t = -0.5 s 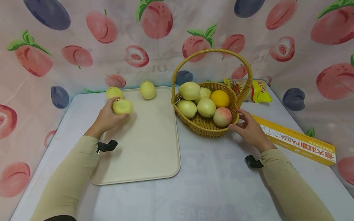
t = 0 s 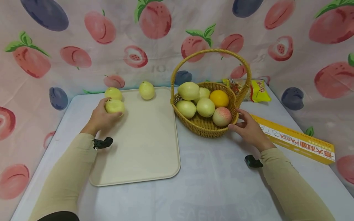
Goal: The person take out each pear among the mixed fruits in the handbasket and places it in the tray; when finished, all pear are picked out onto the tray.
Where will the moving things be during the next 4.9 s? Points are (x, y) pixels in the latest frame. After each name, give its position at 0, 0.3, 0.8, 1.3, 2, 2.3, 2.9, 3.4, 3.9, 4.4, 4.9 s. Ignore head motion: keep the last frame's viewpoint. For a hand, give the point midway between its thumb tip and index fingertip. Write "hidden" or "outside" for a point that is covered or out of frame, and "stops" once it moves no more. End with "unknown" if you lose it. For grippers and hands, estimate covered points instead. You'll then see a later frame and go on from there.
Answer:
left hand: (117, 105) (116, 105) (111, 104) (109, 105) (110, 103) (110, 101) (110, 100) (110, 100) (122, 99) (141, 100) (166, 106)

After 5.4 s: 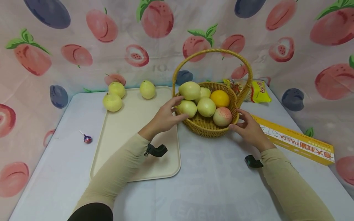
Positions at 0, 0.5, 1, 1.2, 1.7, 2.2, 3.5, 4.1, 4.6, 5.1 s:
pale yellow-green pear: (190, 90) (190, 90) (191, 91) (192, 91) (192, 91) (195, 92) (197, 93) (198, 94) stops
left hand: (188, 105) (196, 95) (197, 90) (197, 87) (196, 84) (198, 87) (198, 91) (199, 92) stops

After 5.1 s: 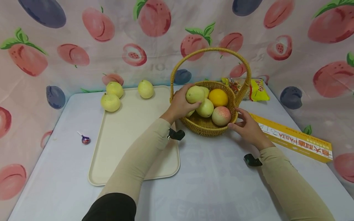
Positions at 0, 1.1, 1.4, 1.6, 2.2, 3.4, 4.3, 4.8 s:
pale yellow-green pear: (195, 95) (197, 99) (195, 98) (193, 99) (186, 106) (148, 106) (141, 109) (142, 110)
left hand: (198, 93) (199, 98) (198, 96) (197, 96) (190, 104) (149, 106) (141, 108) (141, 107)

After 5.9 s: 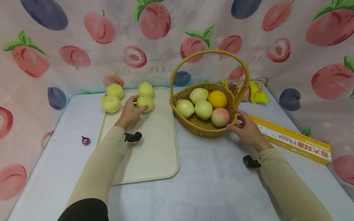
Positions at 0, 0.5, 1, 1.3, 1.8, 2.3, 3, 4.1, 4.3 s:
left hand: (144, 100) (145, 100) (145, 99) (145, 98) (145, 97) (145, 98) (156, 101) (200, 106) (204, 106)

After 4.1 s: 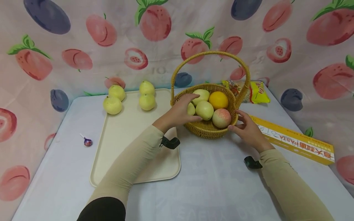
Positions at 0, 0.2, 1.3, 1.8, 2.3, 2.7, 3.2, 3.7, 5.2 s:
pale yellow-green pear: (205, 110) (205, 110) (205, 111) (205, 111) (205, 114) (205, 114) (205, 115) (204, 115) (198, 110)
left hand: (201, 107) (205, 107) (210, 108) (211, 109) (211, 113) (210, 112) (210, 112) (211, 113) (202, 106)

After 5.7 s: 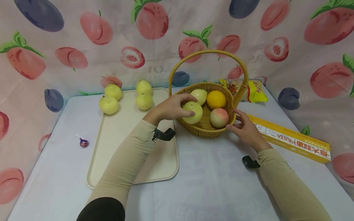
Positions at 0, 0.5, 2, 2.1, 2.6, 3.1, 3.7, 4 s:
pale yellow-green pear: (192, 112) (189, 114) (177, 114) (172, 115) (148, 113) (129, 120) (114, 125) (112, 124)
left hand: (196, 107) (194, 110) (177, 113) (172, 113) (148, 113) (129, 119) (116, 123) (113, 122)

